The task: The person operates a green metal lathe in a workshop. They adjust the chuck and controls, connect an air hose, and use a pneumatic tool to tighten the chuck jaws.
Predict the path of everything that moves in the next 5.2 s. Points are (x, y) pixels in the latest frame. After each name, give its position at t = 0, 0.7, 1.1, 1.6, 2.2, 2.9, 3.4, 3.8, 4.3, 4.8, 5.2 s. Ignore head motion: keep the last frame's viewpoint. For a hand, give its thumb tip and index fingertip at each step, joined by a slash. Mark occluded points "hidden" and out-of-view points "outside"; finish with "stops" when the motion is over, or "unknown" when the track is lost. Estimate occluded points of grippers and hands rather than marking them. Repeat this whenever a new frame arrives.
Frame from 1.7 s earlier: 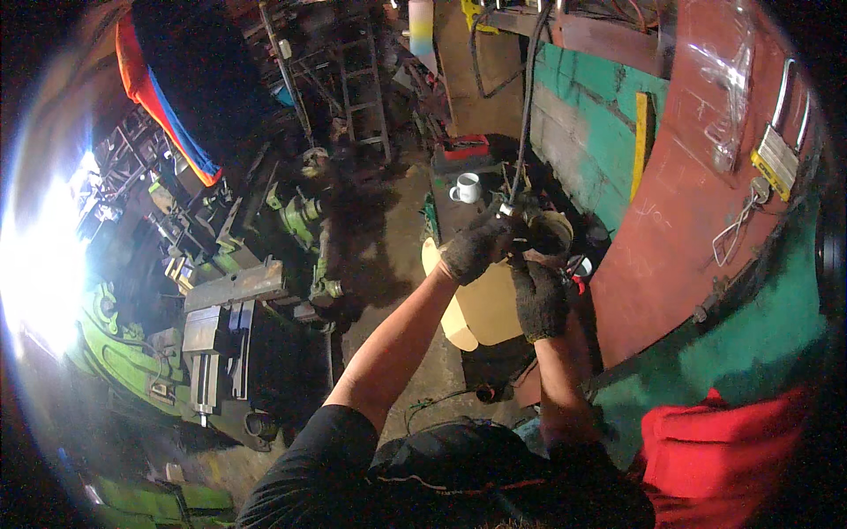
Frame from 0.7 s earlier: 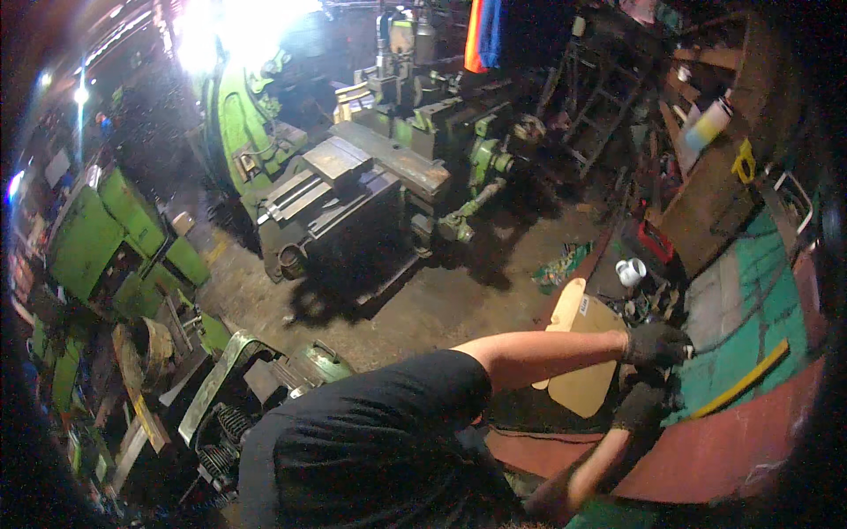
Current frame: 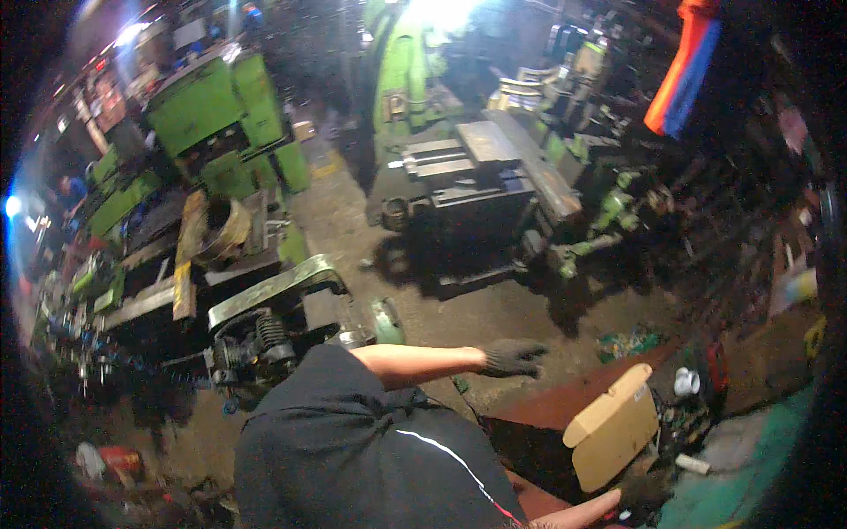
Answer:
left hand: (536, 372)/(541, 351) (304, 422)/(301, 424) (321, 481)/(322, 485) (328, 504)/(334, 507) (268, 515)/(272, 517) outside (191, 524)/(194, 525) (148, 502)/(152, 506) (133, 470)/(136, 472) (139, 473)/(143, 478) (145, 483)/(148, 486)
right hand: (670, 454)/(681, 446) (511, 338)/(515, 330) (466, 369)/(470, 378) (403, 345)/(408, 344) (347, 409)/(356, 401) (264, 433)/(268, 427) (237, 406)/(248, 402) (259, 403)/(270, 406) (244, 400)/(252, 398) (238, 390)/(245, 385) (238, 405)/(247, 402)

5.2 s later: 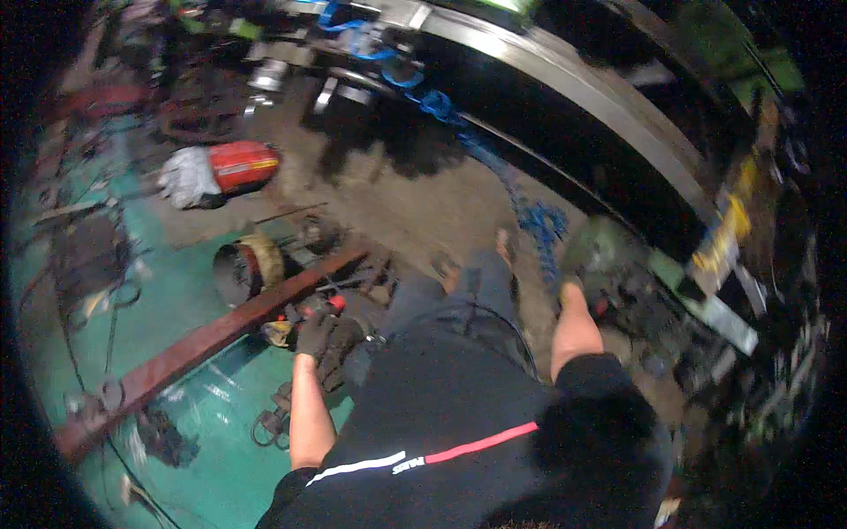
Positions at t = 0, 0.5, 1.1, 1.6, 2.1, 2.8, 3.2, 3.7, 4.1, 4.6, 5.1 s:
blue air blow gun with coiled hose: outside outside outside outside outside outside outside (252, 49) (252, 60) (251, 64) (258, 66)
left hand: (334, 321)/(327, 312) (318, 279)/(319, 278) (311, 233)/(311, 231) (283, 220)/(294, 220) (231, 115)/(233, 119) (220, 20)/(226, 11) (202, 57)/(209, 50) (218, 35)/(236, 30) (211, 48)/(224, 42) (194, 59)/(210, 44) (194, 66)/(210, 51)
right hand: (556, 276)/(564, 277) (515, 315)/(525, 322) (488, 244)/(503, 246) (468, 170)/(476, 174) (455, 213)/(469, 212) outside outside (240, 73)/(250, 46) (245, 72)/(248, 55) (244, 79)/(247, 57) (249, 79)/(255, 64)

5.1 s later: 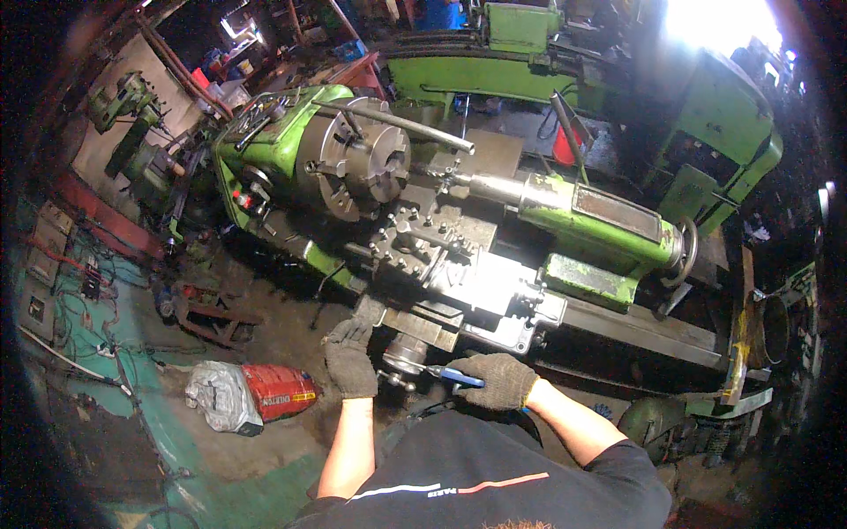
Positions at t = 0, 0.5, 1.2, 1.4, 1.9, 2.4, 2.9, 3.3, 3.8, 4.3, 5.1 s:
blue air blow gun with coiled hose: (458, 377) (462, 373) (468, 371) (470, 366) (467, 353) (488, 332) (500, 287) (452, 193) (419, 190) stops
left hand: (325, 336)/(348, 324) (330, 335)/(354, 323) (346, 330)/(370, 317) (351, 328)/(380, 315) (368, 312)/(390, 300) (383, 257)/(406, 258) (394, 216)/(385, 212) (367, 129)/(368, 101) (366, 125)/(364, 115) (370, 122)/(363, 122) (370, 123)/(364, 114)
right hand: (462, 395)/(450, 372) (468, 394)/(453, 362) (468, 391)/(450, 360) (472, 387)/(456, 358) (462, 377)/(452, 342) (474, 363)/(471, 309) (497, 309)/(483, 265) (446, 209)/(453, 198) (414, 198)/(422, 191) (410, 195)/(417, 192) (410, 197)/(414, 192)

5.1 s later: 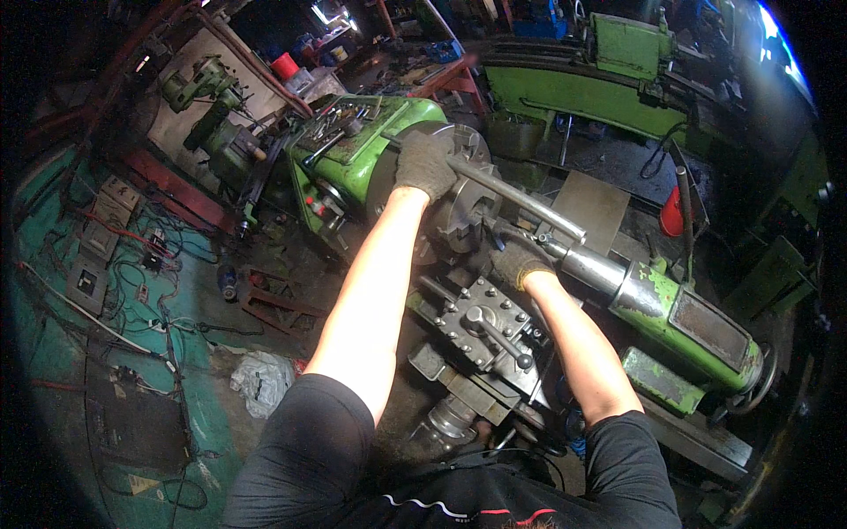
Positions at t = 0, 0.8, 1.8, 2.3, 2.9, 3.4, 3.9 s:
blue air blow gun with coiled hose: (498, 241) (499, 239) (521, 240) (523, 245) (556, 253) (559, 257) (532, 259)
chuck key with long steel pipe handle: (492, 184) (490, 183) (453, 247) (434, 248) (448, 349) (476, 337) (484, 346)
left hand: (456, 159)/(449, 147) (458, 161)/(450, 149) (430, 199)/(420, 189) (370, 292)/(363, 284) (435, 341)/(440, 326) (458, 331)/(457, 291) (463, 321)/(464, 284)
right hand: (493, 250)/(499, 241) (496, 248)/(503, 251) (516, 253)/(525, 231) (514, 260)/(526, 232) (544, 265)/(550, 245) (544, 276)/(554, 247) (523, 273)/(529, 245)

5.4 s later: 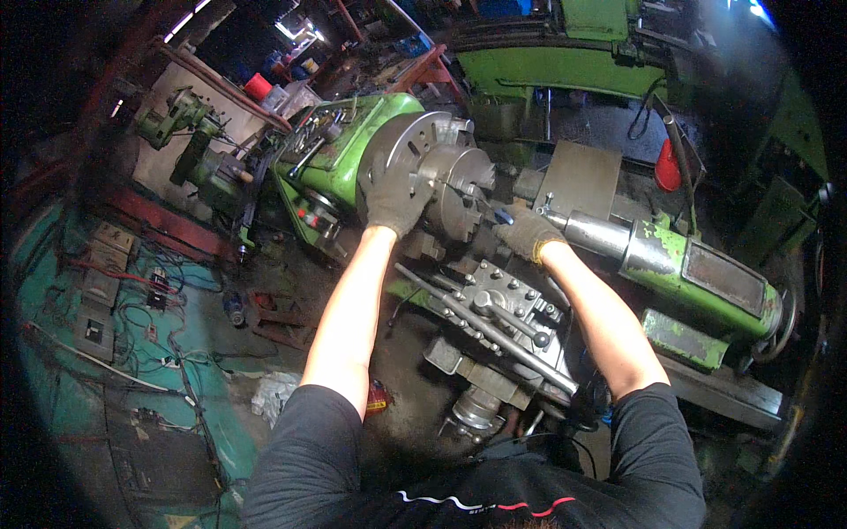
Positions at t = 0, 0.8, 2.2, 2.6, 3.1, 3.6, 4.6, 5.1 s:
blue air blow gun with coiled hose: (502, 214) (496, 213) (496, 222) (492, 217) (480, 217) (486, 219) (514, 223) (495, 219)
left hand: (429, 186)/(410, 158) (422, 248)/(403, 219) (439, 183)/(402, 149) (438, 183)/(400, 148) (438, 183)/(401, 148) (435, 177)/(405, 144) (458, 206)/(456, 173) (459, 223)/(452, 182)
right hand: (498, 228)/(502, 214) (494, 226)/(502, 214) (494, 233)/(500, 226) (491, 228)/(497, 220) (479, 225)/(486, 219) (485, 227)/(492, 219) (506, 241)/(510, 231) (492, 229)/(496, 226)

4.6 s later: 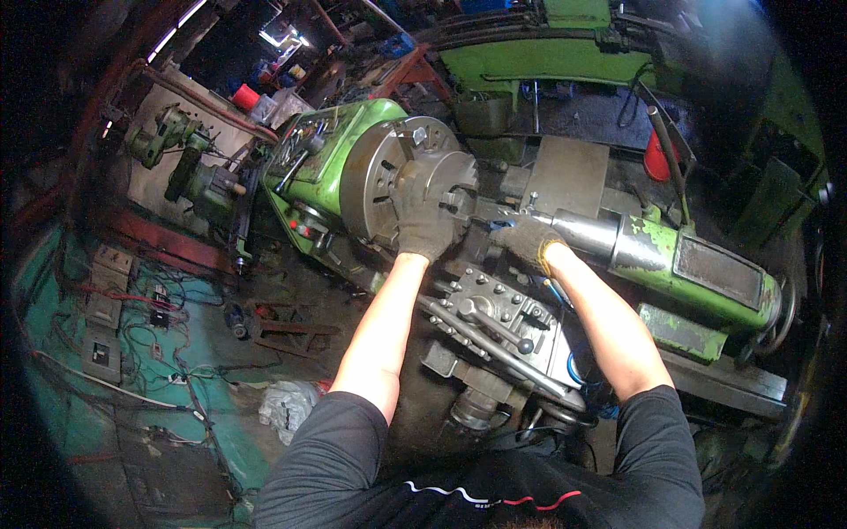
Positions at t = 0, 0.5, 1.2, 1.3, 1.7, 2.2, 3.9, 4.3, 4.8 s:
blue air blow gun with coiled hose: (500, 225) (482, 222) (476, 222) (479, 221) (474, 221) (475, 223) (478, 228) (482, 229) (481, 219)
left hand: (444, 211)/(439, 178) (446, 227)/(435, 188) (428, 181)/(405, 142) (436, 177)/(405, 137) (433, 189)/(398, 145) (436, 196)/(387, 157) (432, 225)/(387, 200) (418, 160)/(384, 128) (427, 159)/(387, 124)
right hand: (492, 244)/(497, 233) (479, 232)/(484, 228) (476, 234)/(484, 220) (478, 231)/(487, 218) (473, 231)/(479, 216) (475, 237)/(483, 226) stops

